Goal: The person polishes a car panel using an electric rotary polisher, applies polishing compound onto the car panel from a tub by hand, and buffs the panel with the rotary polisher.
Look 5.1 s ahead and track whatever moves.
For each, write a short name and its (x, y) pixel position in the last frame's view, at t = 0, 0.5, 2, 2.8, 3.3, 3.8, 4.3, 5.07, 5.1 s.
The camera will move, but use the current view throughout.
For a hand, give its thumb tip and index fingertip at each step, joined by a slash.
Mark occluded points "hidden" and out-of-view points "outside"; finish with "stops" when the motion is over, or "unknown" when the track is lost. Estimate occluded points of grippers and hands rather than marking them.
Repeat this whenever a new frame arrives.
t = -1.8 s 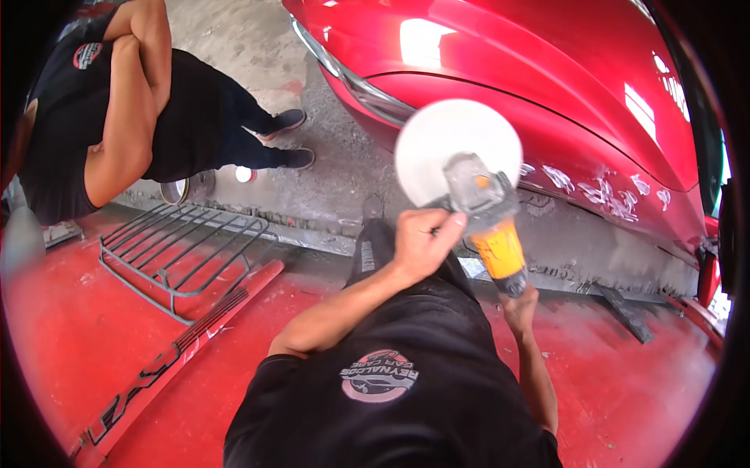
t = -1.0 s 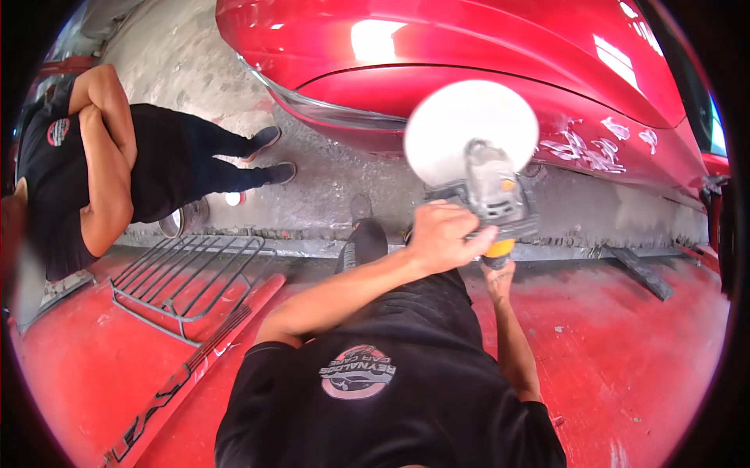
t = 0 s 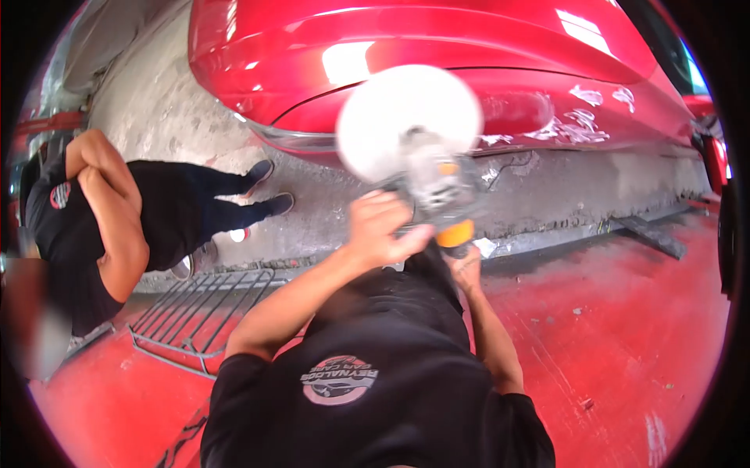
yellow and grey rotary polisher with white pad: (438, 183) (496, 174) (593, 187) (560, 182) (592, 180) (467, 191) (625, 186) (518, 179) (534, 180)
left hand: (427, 229)/(399, 226) (514, 221)/(483, 218) (640, 219)/(614, 196) (591, 226)/(571, 215) (637, 219)/(614, 197) (486, 234)/(468, 230) (663, 219)/(647, 196) (549, 229)/(536, 216) (566, 228)/(552, 214)
right hand: (442, 249)/(448, 240) (482, 245)/(487, 238) (532, 245)/(530, 240) (513, 245)/(516, 239) (531, 238)/(528, 237) (459, 251)/(465, 240) (567, 230)/(562, 228) (481, 245)/(486, 236) (491, 243)/(494, 235)

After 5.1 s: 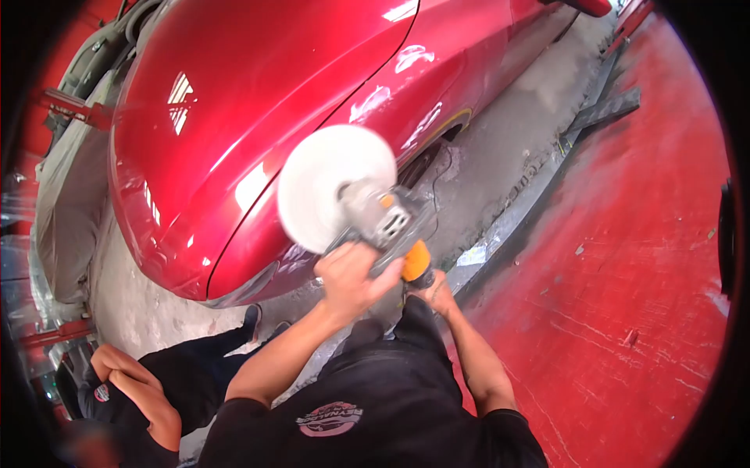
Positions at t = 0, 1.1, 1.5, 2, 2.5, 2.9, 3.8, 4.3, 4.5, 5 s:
yellow and grey rotary polisher with white pad: (384, 219) (308, 281) (441, 144) (291, 305) (304, 278) (345, 231) (327, 223) (505, 67) (448, 108) (452, 93)
left hand: (401, 257)/(374, 260) (298, 324)/(288, 329) (458, 167)/(426, 182) (267, 346)/(268, 354) (275, 322)/(277, 331) (307, 275)/(306, 288) (275, 264)/(289, 287) (486, 24)/(479, 55) (437, 95)/(436, 121) (456, 81)/(452, 106)
right hand: (409, 285)/(411, 275) (387, 300)/(389, 284) (478, 240)/(482, 237) (368, 328)/(371, 315) (389, 311)/(392, 297) (424, 298)/(430, 297) (462, 277)/(462, 256) (592, 167)/(597, 165) (562, 187)/(561, 181) (565, 144)/(558, 135)

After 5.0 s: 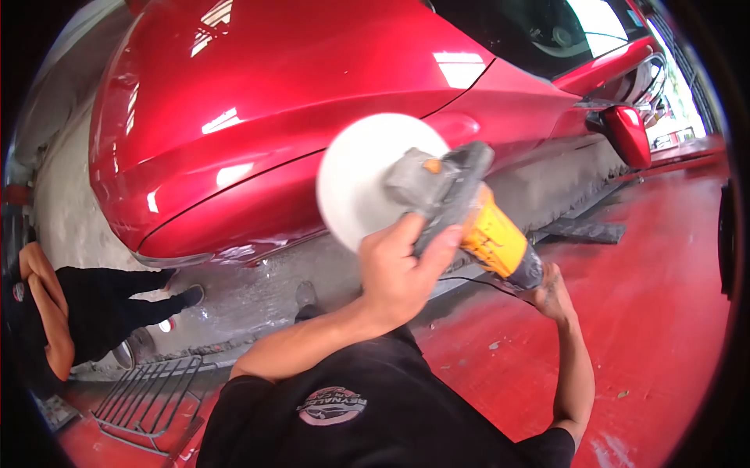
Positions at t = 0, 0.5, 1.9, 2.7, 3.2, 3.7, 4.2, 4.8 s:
yellow and grey rotary polisher with white pad: (448, 201) (526, 183) (600, 129) (539, 97) (589, 122) (557, 103) (593, 130) (612, 135)
left hand: (455, 224)/(436, 239) (566, 200)/(540, 205) (616, 94)/(597, 102) (548, 42)/(531, 53) (600, 78)/(579, 76) (541, 39)/(525, 60) (601, 95)/(589, 99) (632, 110)/(616, 109)
right hand: (521, 286)/(520, 273) (546, 263)/(546, 264) (628, 233)/(630, 237) (575, 239)/(571, 233) (594, 251)/(589, 248) (571, 245)/(567, 237) (608, 244)/(605, 234) (636, 237)/(634, 233)

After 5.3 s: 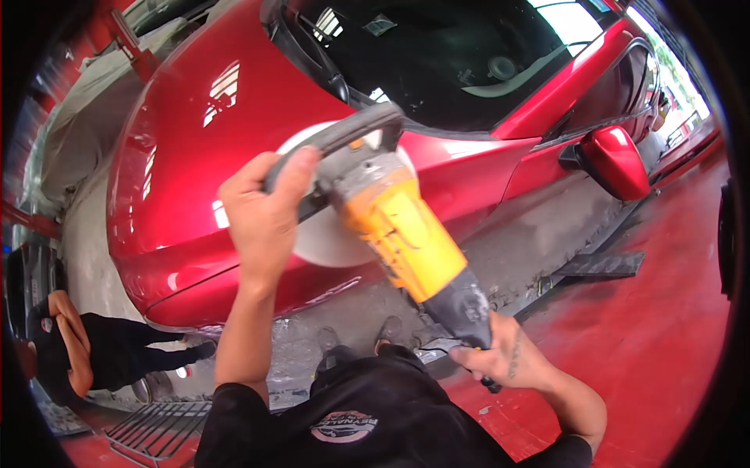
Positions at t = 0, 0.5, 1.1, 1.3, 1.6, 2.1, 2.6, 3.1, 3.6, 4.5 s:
yellow and grey rotary polisher with white pad: (380, 201) (372, 187) (384, 191) (337, 222) (422, 223) (472, 211) (547, 205) (455, 200) (541, 200) (600, 194)
left hand: (313, 143)/(314, 172) (333, 106)/(331, 127) (352, 96)/(330, 123) (281, 151)/(274, 173) (377, 151)/(376, 168) (459, 156)/(440, 168) (555, 161)/(536, 165) (416, 175)/(410, 188) (551, 181)/(541, 173) (617, 177)/(607, 175)
right hand: (459, 352)/(466, 335) (422, 349)/(432, 328) (398, 353)/(409, 336) (390, 375)/(403, 360) (483, 370)/(488, 350) (539, 357)/(539, 346) (589, 333)/(590, 326) (538, 328)/(539, 313) (588, 320)/(589, 314) (634, 287)/(637, 283)

